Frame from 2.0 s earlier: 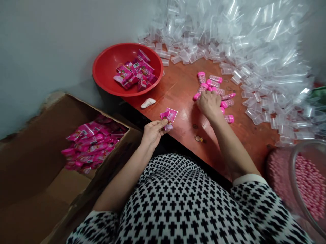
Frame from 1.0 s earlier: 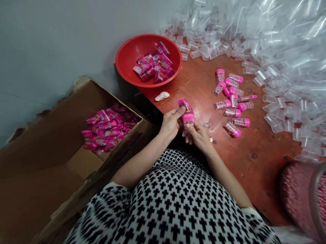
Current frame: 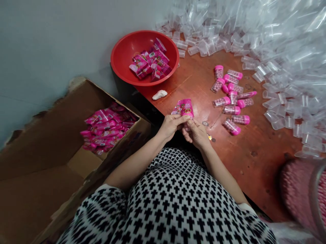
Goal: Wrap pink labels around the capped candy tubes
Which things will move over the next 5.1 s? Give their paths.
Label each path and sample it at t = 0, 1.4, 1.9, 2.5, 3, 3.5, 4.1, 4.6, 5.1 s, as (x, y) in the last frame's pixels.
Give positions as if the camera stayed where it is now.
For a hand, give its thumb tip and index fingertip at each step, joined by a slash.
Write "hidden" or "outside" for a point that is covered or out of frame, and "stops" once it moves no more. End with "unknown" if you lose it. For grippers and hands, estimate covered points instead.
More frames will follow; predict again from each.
pink-capped candy tube: (222, 102) (222, 102) (222, 102) (216, 98) (186, 125) (186, 123) (189, 116) (188, 116) hidden
pink label sleeve: hidden (181, 110) (183, 114) (179, 116) (176, 110) (183, 108) (187, 108) (187, 112) hidden
left hand: (191, 116)/(188, 124) (179, 110)/(180, 108) (184, 116)/(183, 120) (182, 113)/(179, 117) (177, 107)/(178, 110) (186, 108)/(186, 112) (193, 116)/(188, 123) (193, 119)/(191, 122) (166, 111)/(164, 103)
right hand: (188, 119)/(186, 126) (188, 113)/(190, 115) (182, 112)/(187, 108) (210, 103)/(217, 99) (185, 129)/(189, 116) (185, 127)/(193, 113) (188, 123)/(198, 111) (189, 123)/(195, 120) (189, 119)/(191, 121)

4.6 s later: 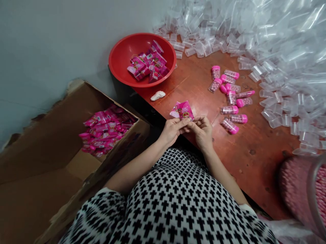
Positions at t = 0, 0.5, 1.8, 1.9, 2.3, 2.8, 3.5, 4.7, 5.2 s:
pink-capped candy tube: (230, 126) (230, 126) hidden hidden (208, 123) (198, 114) (181, 121) (187, 119) (186, 119)
pink-capped candy tube: (238, 119) (238, 119) (238, 119) (238, 119) (222, 111) stops
pink label sleeve: hidden (177, 110) (185, 116) (186, 117) (180, 117) (171, 113) (173, 108) (182, 107) (185, 115)
left hand: (191, 119)/(189, 122) (165, 112)/(163, 104) (186, 117)/(183, 120) (187, 116)/(184, 119) (181, 111)/(178, 116) (171, 108)/(171, 112) (175, 107)/(174, 110) (188, 116)/(186, 119) (191, 123)/(187, 129)
right hand: (188, 123)/(194, 120) (187, 119)/(190, 121) (219, 118)/(226, 117) (223, 121)/(233, 118) (216, 122)/(215, 114) (199, 119)/(202, 112) (185, 125)/(186, 129) stops

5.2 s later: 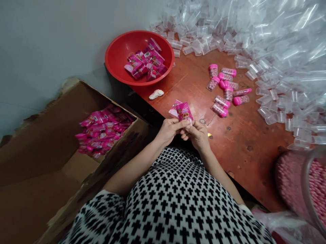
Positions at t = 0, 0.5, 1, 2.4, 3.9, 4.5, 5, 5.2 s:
pink-capped candy tube: (185, 117) (167, 113) (169, 113) hidden hidden hidden hidden hidden
pink-capped candy tube: (220, 110) (220, 110) (220, 110) (220, 110) (217, 111) (205, 119) (188, 121) (188, 121)
pink label sleeve: (184, 113) (166, 111) (168, 111) hidden hidden hidden hidden hidden
pink label sleeve: hidden hidden hidden (178, 108) (177, 115) (177, 110) (180, 108) (184, 106)
left hand: (191, 121)/(186, 127) (174, 123)/(175, 123) (174, 120)/(177, 124) (177, 108)/(178, 106) (179, 111)/(176, 115) (175, 106)/(177, 110) (185, 108)/(183, 111) (186, 107)/(184, 110)
right hand: (185, 125)/(186, 127) (170, 125)/(179, 123) (171, 122)/(177, 116) (183, 114)/(186, 116) (209, 118)/(207, 118) (204, 119)/(204, 121) (189, 124)/(188, 125) (188, 124)/(187, 125)

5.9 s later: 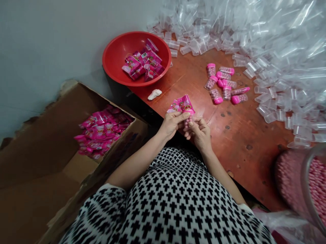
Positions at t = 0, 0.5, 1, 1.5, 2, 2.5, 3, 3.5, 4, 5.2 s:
pink-capped candy tube: (188, 119) (188, 114) (179, 114) hidden hidden hidden hidden hidden hidden hidden
pink-capped candy tube: (216, 96) (216, 96) (216, 96) (216, 96) (216, 96) (216, 96) (216, 96) (216, 96) (189, 118) (186, 115)
pink label sleeve: (186, 106) (188, 109) (178, 111) hidden hidden hidden hidden hidden hidden hidden
pink label sleeve: hidden hidden hidden (177, 107) (180, 107) (178, 109) (170, 108) (169, 107) (168, 104) (183, 102)
left hand: (191, 114)/(190, 118) (193, 118)/(189, 124) (181, 118)/(181, 122) (175, 112)/(174, 105) (177, 111)/(179, 108) (176, 110)/(176, 113) (172, 109)/(172, 112) (170, 107)/(170, 111) (168, 103)/(170, 106) (189, 109)/(186, 117)
right hand: (189, 121)/(190, 121) (191, 120)/(193, 121) (185, 120)/(188, 119) (187, 118)/(187, 121) (184, 108)/(188, 106) (181, 107)/(187, 103) (179, 105)/(183, 102) (218, 96)/(209, 92) (189, 119)/(188, 121) (184, 120)/(184, 125)

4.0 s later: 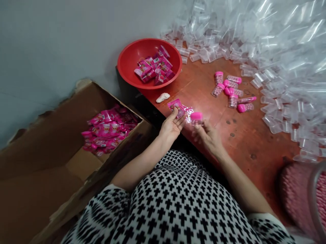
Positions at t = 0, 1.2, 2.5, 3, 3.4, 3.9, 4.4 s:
pink-capped candy tube: (197, 123) (195, 121) (169, 112) hidden hidden hidden hidden
pink label sleeve: (176, 108) (192, 108) (169, 112) hidden hidden hidden hidden
left hand: (177, 107)/(178, 110) (198, 115)/(193, 122) (170, 120)/(173, 123) (174, 119)/(174, 117) (186, 118)/(186, 110) (192, 119)/(194, 114) (196, 118)/(189, 121)
right hand: (196, 124)/(195, 126) (191, 125)/(190, 129) (187, 125)/(187, 126) unknown

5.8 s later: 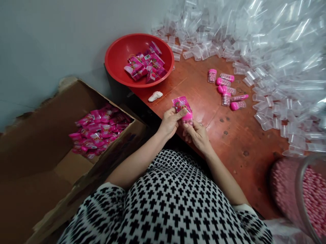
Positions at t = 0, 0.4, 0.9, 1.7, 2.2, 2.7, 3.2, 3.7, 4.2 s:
pink-capped candy tube: (187, 121) (190, 119) (193, 118) (185, 116) (193, 112) (187, 116) (181, 120) (169, 118) hidden
pink label sleeve: (182, 106) (187, 105) (190, 109) (183, 109) (192, 108) (186, 111) (180, 110) (169, 116) hidden
left hand: (189, 108)/(186, 112) (194, 114)/(189, 118) (197, 117)/(193, 123) (190, 113)/(187, 121) (191, 117)/(190, 123) (191, 117)/(187, 126) (179, 112)/(182, 123) (171, 122)/(172, 128) (176, 115)/(175, 108)
right hand: (185, 123)/(185, 129) (187, 123)/(186, 128) (190, 122)/(189, 128) (182, 123)/(181, 128) (189, 121)/(187, 128) (186, 122)/(184, 129) (185, 126)/(181, 129) (177, 127)/(182, 119) (183, 122)/(184, 125)

